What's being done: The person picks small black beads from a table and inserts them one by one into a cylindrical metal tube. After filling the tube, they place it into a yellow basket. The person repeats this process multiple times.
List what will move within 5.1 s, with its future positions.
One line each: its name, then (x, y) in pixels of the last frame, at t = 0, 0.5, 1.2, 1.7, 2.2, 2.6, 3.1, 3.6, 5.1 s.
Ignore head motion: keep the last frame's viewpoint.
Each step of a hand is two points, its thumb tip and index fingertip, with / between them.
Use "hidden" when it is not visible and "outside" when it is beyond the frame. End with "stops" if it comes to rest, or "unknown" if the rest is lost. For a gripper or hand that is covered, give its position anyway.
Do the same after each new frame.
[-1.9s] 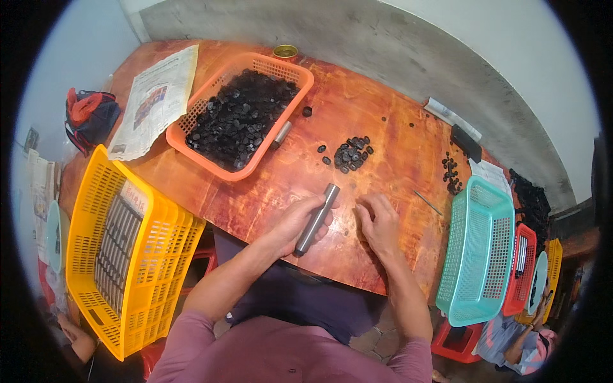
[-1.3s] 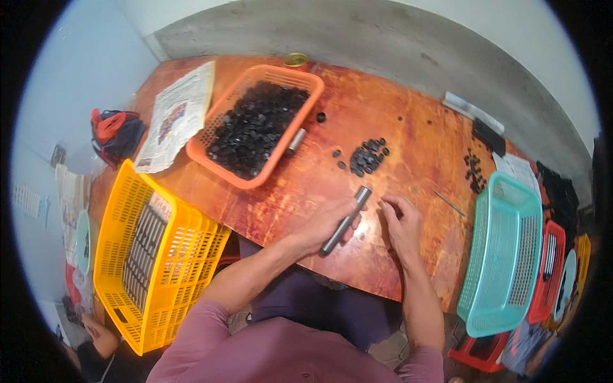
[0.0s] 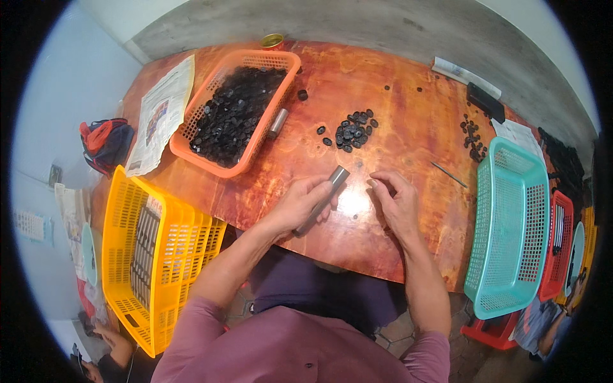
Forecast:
dark grey metal tube: (322, 200) (338, 199) (340, 209) (340, 208) (337, 206) (338, 199) (337, 194) (339, 199) (343, 203)
left hand: (332, 183)/(341, 187) (352, 207)/(355, 185) (352, 217)/(356, 206) (351, 212)/(354, 206) (350, 211)/(350, 204) (343, 210)/(348, 188) (342, 202)/(351, 184) (346, 209)/(352, 189) (346, 218)/(353, 199)
right hand: (375, 183)/(373, 178) (368, 190)/(367, 180) (364, 193)/(364, 189) (366, 189)/(365, 188) (363, 191)/(362, 191) (362, 193)/(361, 183) (367, 197)/(367, 185) (368, 205)/(369, 194) (361, 170)/(368, 170)

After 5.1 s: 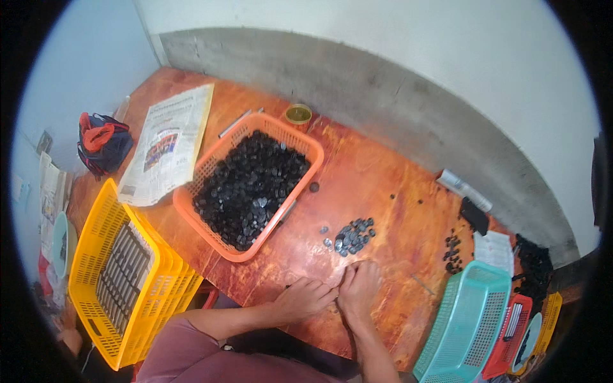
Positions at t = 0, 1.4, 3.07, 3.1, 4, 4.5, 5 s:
dark grey metal tube: (326, 291) (322, 291) (302, 281) (305, 281) (321, 297) stops
left hand: (326, 304)/(335, 290) (323, 302)/(328, 289) (309, 263)/(319, 264) (310, 264)/(320, 264) (324, 290)/(334, 279) (324, 291)/(333, 277) (328, 293)/(337, 278)
right hand: (348, 266)/(354, 267) (343, 266)/(349, 263) (345, 277)/(348, 273) (348, 276)/(351, 273) (353, 290)/(360, 283) (360, 294)/(362, 285) (366, 295)/(371, 287)

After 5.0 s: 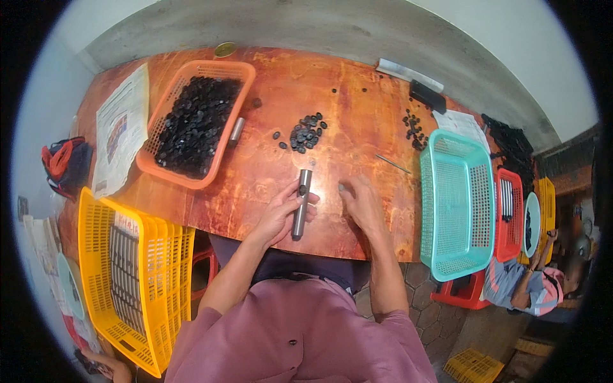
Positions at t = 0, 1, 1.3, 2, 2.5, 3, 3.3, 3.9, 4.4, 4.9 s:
dark grey metal tube: (302, 205) (307, 205) (300, 214) (312, 214) (308, 190) (306, 192) (306, 195) (309, 193) (309, 203) (309, 197)
left hand: (303, 195)/(308, 182) (311, 203)/(311, 177) (304, 195)/(312, 191) (318, 211)/(322, 216) (313, 199)/(314, 180) (315, 197)/(316, 182) (315, 202)/(317, 187) (316, 202)/(315, 190) (311, 212)/(313, 196) (312, 204)/(312, 191)
right hand: (343, 190)/(345, 182) (314, 200)/(314, 188) (311, 206)/(312, 194) (323, 197)/(322, 190) (331, 181)/(326, 173) (332, 190)/(330, 180) (332, 196)/(331, 187) (322, 158)/(327, 159) (325, 167)/(325, 167) (324, 160)/(326, 159)

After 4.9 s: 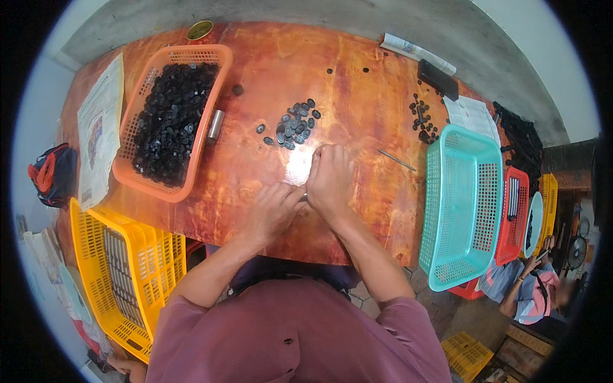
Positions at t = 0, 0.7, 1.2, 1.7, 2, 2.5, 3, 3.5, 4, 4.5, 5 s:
dark grey metal tube: (300, 198) (296, 181) (293, 219) (308, 210) (285, 222) (282, 229) (300, 253) (327, 219) (311, 226) (296, 228) (308, 230)
left hand: (304, 205)/(303, 193) (302, 188)/(301, 178) (294, 232)/(305, 202) (308, 228)/(313, 200) (302, 223)/(303, 214) (299, 222)/(292, 240) (323, 270)/(316, 266) (297, 235)/(314, 214) (315, 244)/(318, 217) (312, 227)/(307, 249) (295, 233)/(315, 239)
right hand: (317, 156)/(319, 154) (330, 145)/(326, 150) (330, 144)/(326, 152) (303, 226)/(306, 194) (295, 233)/(304, 227) (281, 236)/(288, 228) (285, 261)/(287, 246) (298, 222)/(308, 223) (293, 228)/(294, 221) (287, 233)/(295, 233) (290, 222)/(295, 211)

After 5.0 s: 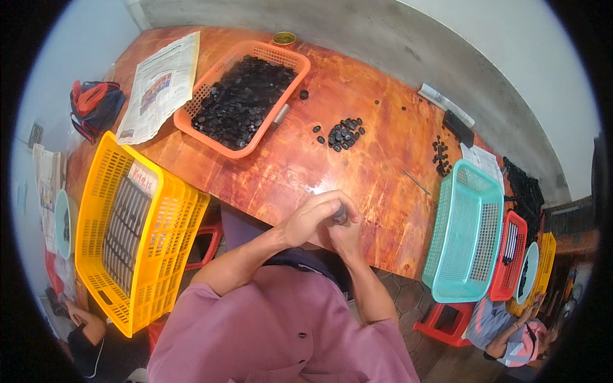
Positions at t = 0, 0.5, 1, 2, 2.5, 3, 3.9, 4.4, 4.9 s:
dark grey metal tube: (339, 214) (330, 201) (336, 205) (329, 193) (347, 190) (228, 187) (154, 219) (152, 220) hidden
left hand: (337, 203)/(349, 216) (324, 176)/(341, 192) (333, 213)/(338, 187) (309, 199)/(311, 183) (325, 194)/(323, 197) (221, 209)/(214, 193) (155, 226)/(147, 221) (142, 220)/(138, 219) (154, 221)/(152, 221)
right hand: (321, 211)/(326, 203) (311, 214)/(319, 196) (317, 217)/(317, 207) (346, 201)/(354, 186) (366, 199)/(369, 188) (374, 194)/(376, 185) (378, 189)/(380, 183) (379, 188)/(380, 183) (371, 195)/(372, 190)

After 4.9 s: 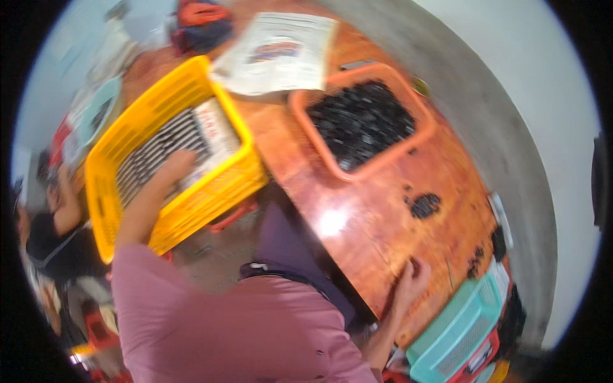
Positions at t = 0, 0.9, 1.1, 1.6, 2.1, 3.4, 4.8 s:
teal plastic basket: (457, 331) (457, 331) (457, 331) (457, 331) (457, 331) (505, 355) (398, 144)
red plastic basket of metal tubes: (478, 359) (478, 359) (478, 359) (478, 359) (466, 364) (472, 367) (466, 366)
left hand: (194, 166)/(192, 163) (298, 204)/(304, 196) (356, 245)/(370, 228) (361, 248)/(376, 229) (357, 243)/(372, 229) (393, 303)/(403, 299) (386, 196)/(388, 171)
right hand: (410, 264)/(413, 259) (389, 267)/(393, 263) (381, 281)/(385, 277) (472, 355)/(483, 352) (462, 366)/(466, 372) (419, 369)/(421, 364) (459, 357)/(459, 357)

